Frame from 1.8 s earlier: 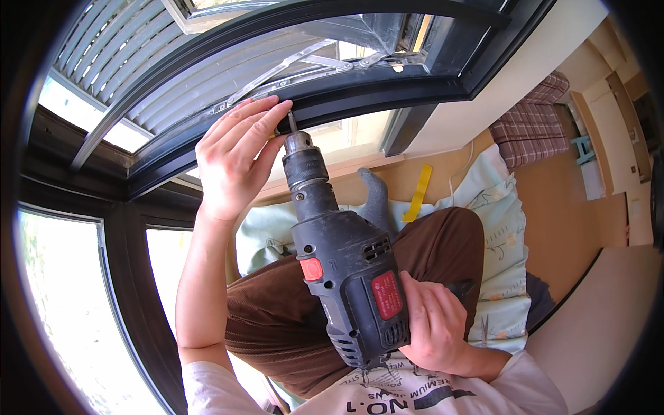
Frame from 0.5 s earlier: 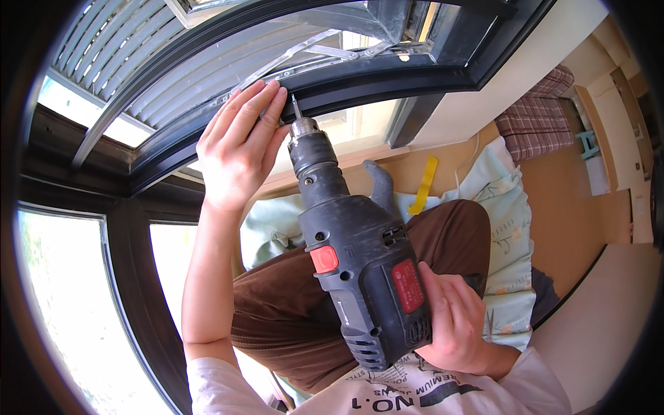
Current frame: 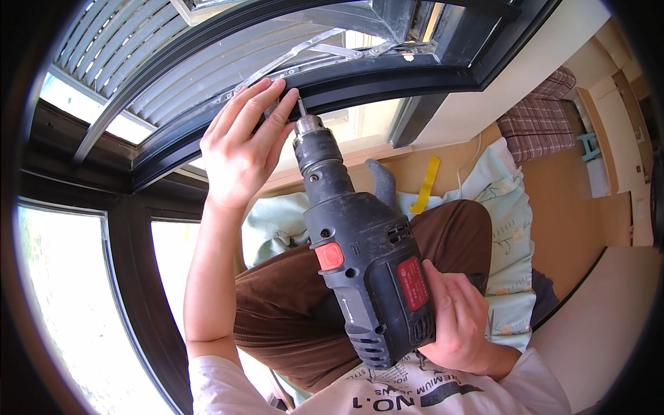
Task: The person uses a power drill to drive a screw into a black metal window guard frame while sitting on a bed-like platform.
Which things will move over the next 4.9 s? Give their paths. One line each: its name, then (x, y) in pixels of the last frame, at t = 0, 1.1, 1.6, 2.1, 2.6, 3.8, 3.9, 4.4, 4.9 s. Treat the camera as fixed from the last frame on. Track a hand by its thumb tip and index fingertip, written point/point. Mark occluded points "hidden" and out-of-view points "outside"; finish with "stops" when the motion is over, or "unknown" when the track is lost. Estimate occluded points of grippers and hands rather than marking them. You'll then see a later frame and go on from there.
black and red power drill: (364, 261) (366, 261) (370, 259) (372, 258) (369, 258) (370, 256) (379, 256) (386, 254) (367, 258)
small metal screw: (299, 95) (297, 93) (300, 93) (301, 92) (297, 93) (364, 96) (371, 94) (374, 92) (340, 91)
left hand: (278, 120)/(293, 92) (287, 121)/(289, 89) (288, 120)/(287, 89) (288, 120)/(289, 88) (283, 120)/(286, 89) (238, 121)/(244, 93) (239, 122)/(244, 94) (248, 128)/(250, 93) (252, 126)/(257, 96)
right hand: (421, 316)/(430, 262) (422, 318)/(433, 261) (420, 319)/(435, 261) (423, 317)/(439, 259) (425, 315)/(435, 260) (405, 305)/(406, 263) (412, 303)/(411, 261) (419, 302)/(422, 257) (417, 296)/(417, 258)

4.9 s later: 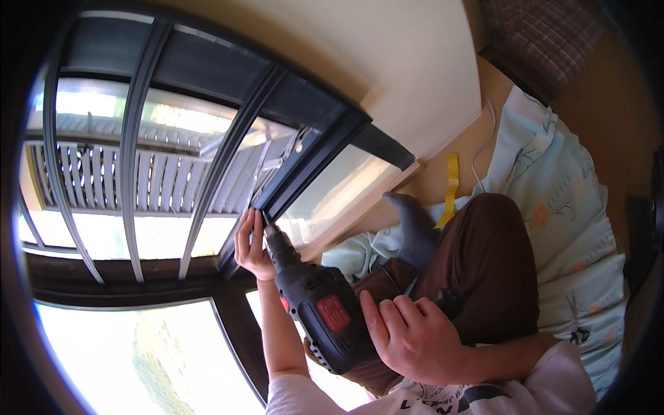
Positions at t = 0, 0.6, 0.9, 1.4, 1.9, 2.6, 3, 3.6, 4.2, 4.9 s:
black and red power drill: (321, 303) (342, 300) (339, 299) (337, 298) (337, 297) (334, 299) (327, 300) (317, 302) stops
left hand: (265, 226)/(256, 210) (278, 217)/(264, 204) (280, 216)/(264, 204) (278, 212)/(264, 202) (278, 213)/(263, 202) (274, 213)/(263, 202) (272, 213)/(264, 201) (273, 212)/(264, 201) (275, 212)/(263, 202) (279, 213)/(264, 202)
right hand: (387, 323)/(369, 296) (415, 317)/(387, 285) (420, 320)/(387, 284) (422, 321)/(387, 285) (421, 320)/(386, 285) (419, 326)/(385, 288) (415, 333)/(383, 293) (404, 334)/(376, 296) (407, 334)/(373, 297) (406, 331)/(371, 293)

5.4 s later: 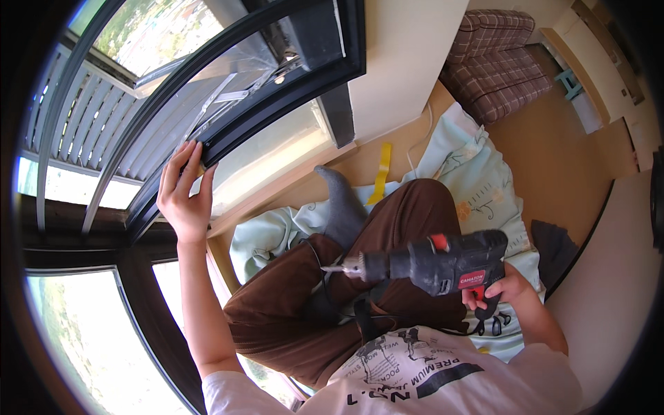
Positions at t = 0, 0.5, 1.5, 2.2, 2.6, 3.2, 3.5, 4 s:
black and red power drill: (446, 264) (433, 294) (439, 283) stops
left hand: (204, 166)/(197, 144) (188, 184)/(182, 160) (63, 262)/(52, 270) (57, 217)/(54, 235) (57, 229)/(46, 242) (259, 118)/(275, 90) (243, 121)/(257, 98) (245, 135)/(257, 107)
right hand: (490, 295)/(462, 279) (470, 314)/(455, 301) outside outside unknown

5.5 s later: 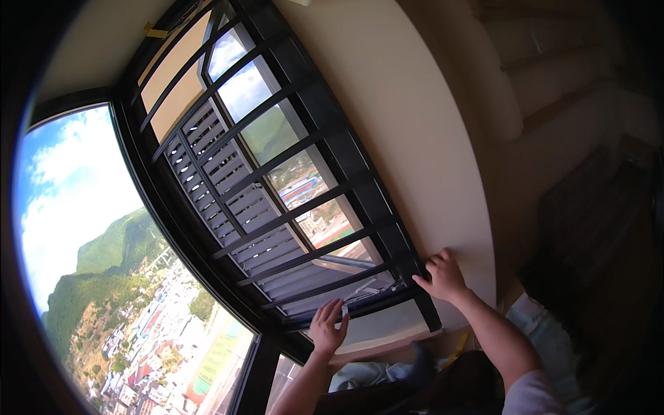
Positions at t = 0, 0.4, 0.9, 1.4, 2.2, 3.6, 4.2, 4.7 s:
left hand: (342, 315)/(338, 300) (218, 286)/(206, 278) (221, 262)/(212, 259) (227, 258)/(214, 258) (221, 257)/(210, 255) (285, 330)/(287, 320) (274, 331)/(279, 323) (282, 330)/(287, 321)
right hand: (419, 273)/(430, 265) (373, 158)/(388, 156) (376, 127)/(397, 129) (381, 124)/(403, 125) (385, 108)/(409, 102) (401, 269)/(395, 258) (413, 292)/(404, 287) (424, 289)/(406, 286)

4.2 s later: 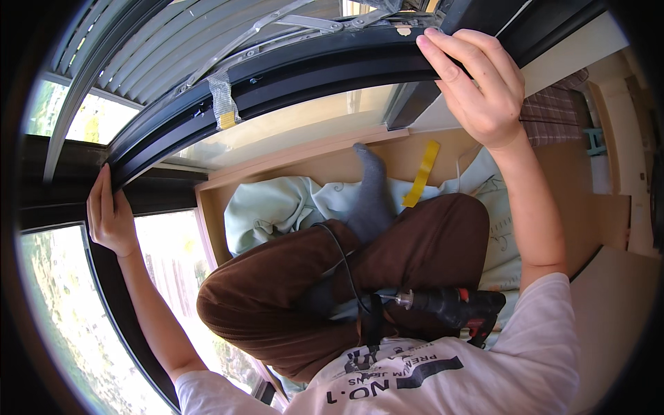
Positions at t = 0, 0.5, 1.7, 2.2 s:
left hand: (106, 184)/(106, 166) (114, 178)/(113, 158) (132, 170)/(124, 152) (137, 163)/(132, 145)
right hand: (437, 60)/(428, 38) (450, 62)/(429, 37) (439, 67)/(421, 37) (414, 67)/(402, 37)

